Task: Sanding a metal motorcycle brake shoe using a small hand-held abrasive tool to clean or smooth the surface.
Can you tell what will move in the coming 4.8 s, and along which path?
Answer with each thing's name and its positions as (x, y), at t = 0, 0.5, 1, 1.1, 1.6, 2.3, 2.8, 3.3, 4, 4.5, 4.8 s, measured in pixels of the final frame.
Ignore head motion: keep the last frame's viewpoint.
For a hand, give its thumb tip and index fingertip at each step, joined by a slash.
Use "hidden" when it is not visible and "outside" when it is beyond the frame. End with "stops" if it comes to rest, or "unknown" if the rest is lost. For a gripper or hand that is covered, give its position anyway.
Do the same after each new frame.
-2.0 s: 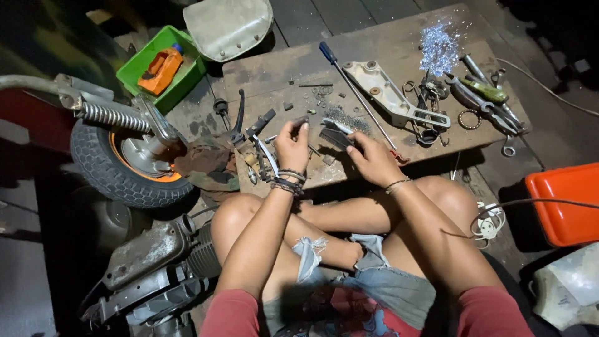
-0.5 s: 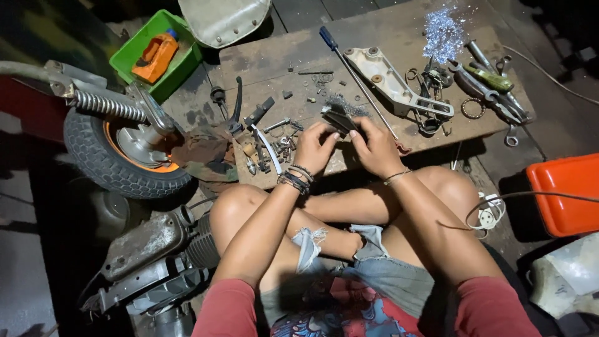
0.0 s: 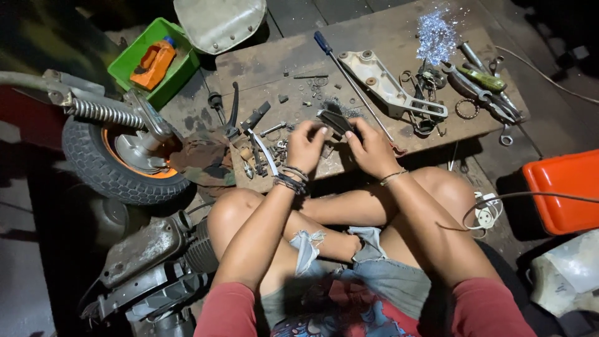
small dark metal part: (318, 127) (297, 119) (308, 120) (310, 122) (325, 132) (327, 134) (316, 126) (314, 128) (328, 136) (300, 117) (308, 116)
left hand: (324, 131)/(324, 128) (305, 120)/(305, 119) (314, 124)/(315, 118) (317, 125)/(316, 121) (332, 136)/(331, 132) (335, 139)/(336, 135) (322, 132)/(322, 129) (321, 133)/(320, 130) (335, 142)/(334, 138) (310, 120)/(311, 114) (313, 122)/(315, 115)

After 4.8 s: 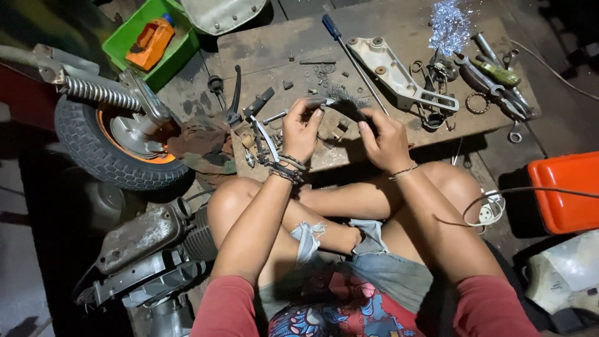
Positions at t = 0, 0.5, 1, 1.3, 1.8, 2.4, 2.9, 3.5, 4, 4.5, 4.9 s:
dark folded sandpaper: (348, 110) (345, 112) (347, 109) (352, 101) (339, 111) (336, 112) (334, 114) (331, 112) (335, 113) (338, 112) (340, 113)
small dark metal part: (315, 104) (319, 110) (310, 106) (314, 111) (328, 117) (332, 122) hidden hidden hidden hidden (328, 115)
left hand: (321, 110)/(323, 102) (323, 114)/(326, 112) (315, 111)/(316, 109) (323, 114)/(321, 111) (331, 122)/(330, 121) (333, 127)/(337, 126) (319, 115)/(318, 113) (333, 125)/(331, 133) (309, 105)/(307, 101) (320, 109)/(330, 118) (327, 120)/(332, 130)
right hand: (362, 122)/(358, 114) (361, 125)/(355, 115) (362, 122)/(358, 115) (364, 119)/(359, 110) (354, 126)/(348, 116) (351, 128)/(345, 111) (349, 130)/(343, 111) (346, 128)/(339, 111) (348, 129)/(344, 116) (355, 128)/(346, 110) (353, 127)/(346, 109)

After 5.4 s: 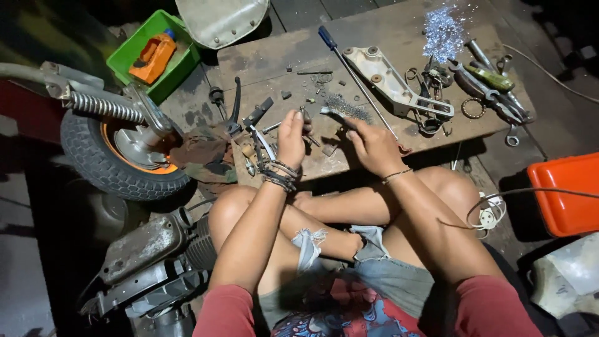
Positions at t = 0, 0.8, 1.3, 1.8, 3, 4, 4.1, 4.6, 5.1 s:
dark folded sandpaper: (340, 119) (351, 116) (353, 116) (360, 112) (345, 115) (339, 126) (339, 121) stops
small dark metal part: (302, 111) (340, 133) (338, 135) (342, 133) (327, 125) (320, 125) stops
left hand: (298, 115)/(307, 119) (344, 141)/(340, 144) (344, 142)/(343, 132) (348, 142)/(343, 133) (324, 126)/(325, 140) stops
right hand: (354, 135)/(348, 121) (347, 135)/(345, 128) (348, 135)/(351, 137) (353, 131)/(356, 136) (354, 131)/(356, 137) (346, 141)/(350, 132) (348, 136)/(352, 130) (351, 139)/(345, 115) (346, 137)/(344, 123)

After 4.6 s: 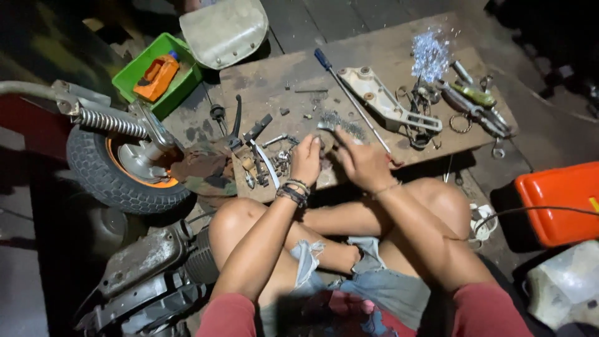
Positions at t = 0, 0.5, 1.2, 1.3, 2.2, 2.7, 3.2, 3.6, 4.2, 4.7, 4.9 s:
dark folded sandpaper: (332, 133) (332, 136) (330, 137) (336, 131) (329, 145) (338, 137) (342, 135) (343, 127) (345, 121) (345, 130) (338, 129)
right hand: (346, 152)/(339, 129) (340, 150)/(339, 138) (340, 153)/(342, 142) (345, 146)/(347, 136) (337, 158)/(334, 144) (345, 149)/(346, 140) (353, 146)/(351, 138) (351, 148)/(349, 140) (353, 138)/(356, 134) (352, 144)/(351, 139) (347, 140)/(349, 138)

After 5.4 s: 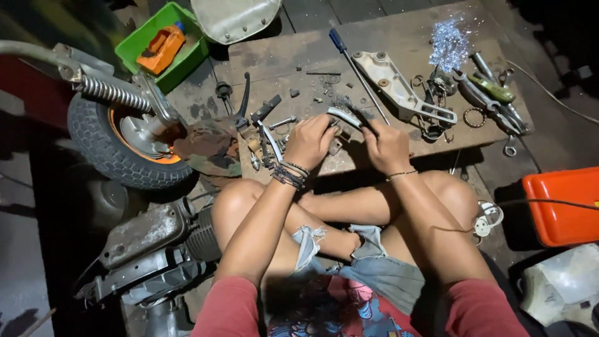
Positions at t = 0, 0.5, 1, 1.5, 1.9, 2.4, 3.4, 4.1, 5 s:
dark folded sandpaper: (359, 117) (342, 126) (346, 129) (358, 112) (359, 115) (347, 129) (354, 124) (347, 132) (351, 123)
right hand: (365, 131)/(370, 131) (352, 145)/(354, 142) (351, 139)/(355, 140) (360, 127)/(363, 139) (357, 129)/(365, 144) (349, 141)/(349, 141) (354, 136)/(355, 137) (352, 144)/(355, 139) (358, 136)/(362, 132)

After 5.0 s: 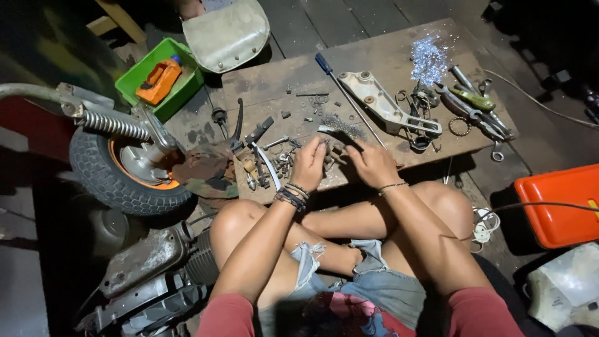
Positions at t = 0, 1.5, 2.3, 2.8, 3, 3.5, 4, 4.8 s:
right hand: (350, 150)/(354, 146) (350, 147)/(361, 156) (352, 146)/(357, 150) (348, 152)/(353, 154) (348, 150)/(355, 151) (355, 147)/(360, 149) (349, 153)/(354, 148) (348, 159)/(350, 153)

